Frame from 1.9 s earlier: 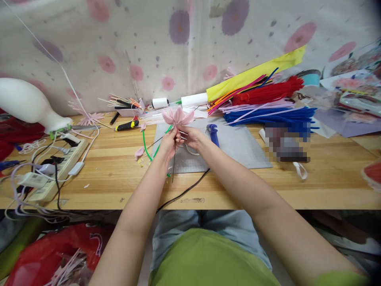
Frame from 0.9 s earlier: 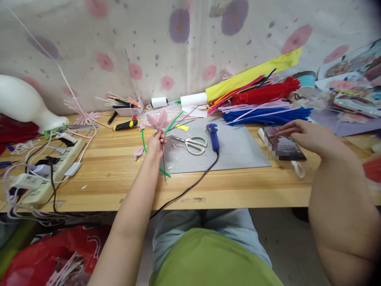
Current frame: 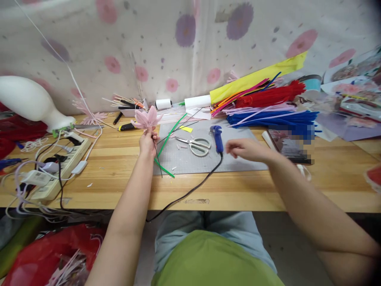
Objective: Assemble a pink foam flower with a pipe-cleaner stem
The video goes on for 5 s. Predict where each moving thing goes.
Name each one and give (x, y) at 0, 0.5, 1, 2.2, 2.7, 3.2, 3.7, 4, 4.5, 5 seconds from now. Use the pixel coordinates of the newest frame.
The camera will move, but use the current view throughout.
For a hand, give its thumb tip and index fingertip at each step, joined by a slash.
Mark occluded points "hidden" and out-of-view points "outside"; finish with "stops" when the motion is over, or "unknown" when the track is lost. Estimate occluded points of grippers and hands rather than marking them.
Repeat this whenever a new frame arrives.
pink flower on a wire stem: (147, 120) (131, 122) (146, 122) (180, 131) (180, 133) (179, 133) (180, 130) stops
green pipe cleaner: (162, 167) (155, 161) (179, 139) (238, 116) (239, 117) (226, 123) (235, 124) (236, 130) (230, 148) (222, 155)
left hand: (149, 128)/(153, 128) (136, 130)/(139, 131) (153, 129)/(155, 131) (186, 140)/(186, 144) (187, 140)/(187, 145) (184, 140)/(184, 144) (183, 139)/(184, 140) (186, 141)/(186, 142) (184, 136)/(186, 140) (186, 138)/(185, 142)
right hand: (235, 152)/(229, 155) (158, 163)/(162, 160) (178, 143)/(182, 143) (190, 127)/(192, 127) (190, 128)/(192, 128) (184, 138)/(185, 137) (186, 136)/(186, 137) (186, 137)/(185, 137) stops

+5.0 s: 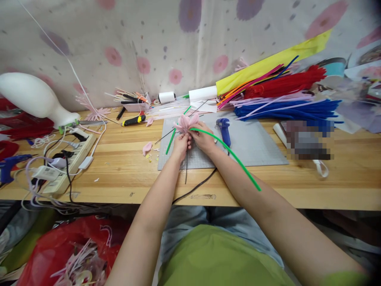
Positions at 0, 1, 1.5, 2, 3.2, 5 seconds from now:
pink flower on a wire stem: (187, 124) (178, 126) (169, 124) (170, 125) (175, 118) (162, 115)
green pipe cleaner: (229, 149) (228, 128) (197, 100) (209, 117) (181, 126) (189, 118)
left hand: (191, 132)/(190, 136) (182, 134)/(184, 136) (174, 132)/(174, 133) (175, 133)/(176, 134) (179, 127)/(181, 130) (174, 126)/(174, 127)
right hand: (190, 130)/(187, 131) (191, 129)/(190, 133) (233, 147)/(227, 146) unknown

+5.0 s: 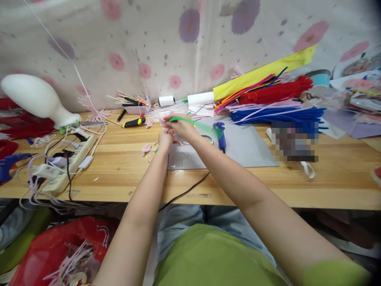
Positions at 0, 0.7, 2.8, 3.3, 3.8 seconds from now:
pink flower on a wire stem: (162, 118) (170, 123) (163, 120) (170, 121) (178, 121)
green pipe cleaner: (188, 122) (212, 120) (170, 129) (167, 128) (163, 135)
right hand: (167, 124)/(162, 121) (183, 123)/(184, 121) (278, 138)/(287, 141) (172, 137)/(164, 131) (173, 133)/(170, 133)

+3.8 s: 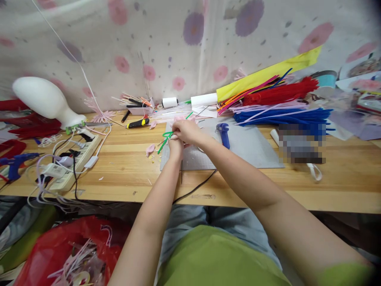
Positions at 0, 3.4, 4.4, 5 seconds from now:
pink flower on a wire stem: (182, 122) hidden (172, 123) (161, 119)
green pipe cleaner: (167, 135) (176, 132) (196, 123) (183, 119)
blue hot glue gun: (224, 134) (224, 134) (236, 124) (238, 125)
right hand: (177, 133)/(174, 133) (177, 127)/(175, 128) (230, 130)/(231, 128) (233, 131)/(236, 131)

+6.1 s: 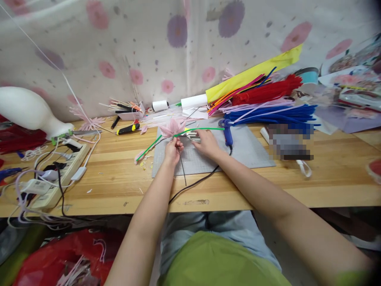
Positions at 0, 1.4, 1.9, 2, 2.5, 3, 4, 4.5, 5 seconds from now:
pink flower on a wire stem: (173, 129) (173, 123) (172, 126) (171, 127) (166, 131) (173, 129) (177, 120) (171, 125) (175, 123)
green pipe cleaner: (199, 130) (174, 133) (172, 126) (172, 125) (170, 117) (196, 119) (172, 135) (160, 143) (156, 135)
left hand: (176, 137)/(179, 139) (172, 136)/(171, 140) (175, 134)/(178, 135) unknown
right hand: (192, 140)/(193, 131) (166, 134)/(169, 136) (167, 143)/(166, 145) unknown

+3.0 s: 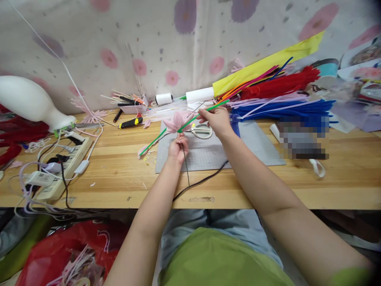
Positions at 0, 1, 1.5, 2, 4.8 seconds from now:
pink flower on a wire stem: (177, 123) (182, 114) (176, 119) (180, 117) (175, 127)
green pipe cleaner: (202, 114) (177, 130) (164, 138) (160, 129) (180, 127)
left hand: (180, 135)/(180, 135) (180, 128)/(178, 131) (183, 127)/(183, 128) (181, 129)/(183, 127) (179, 134)/(182, 135)

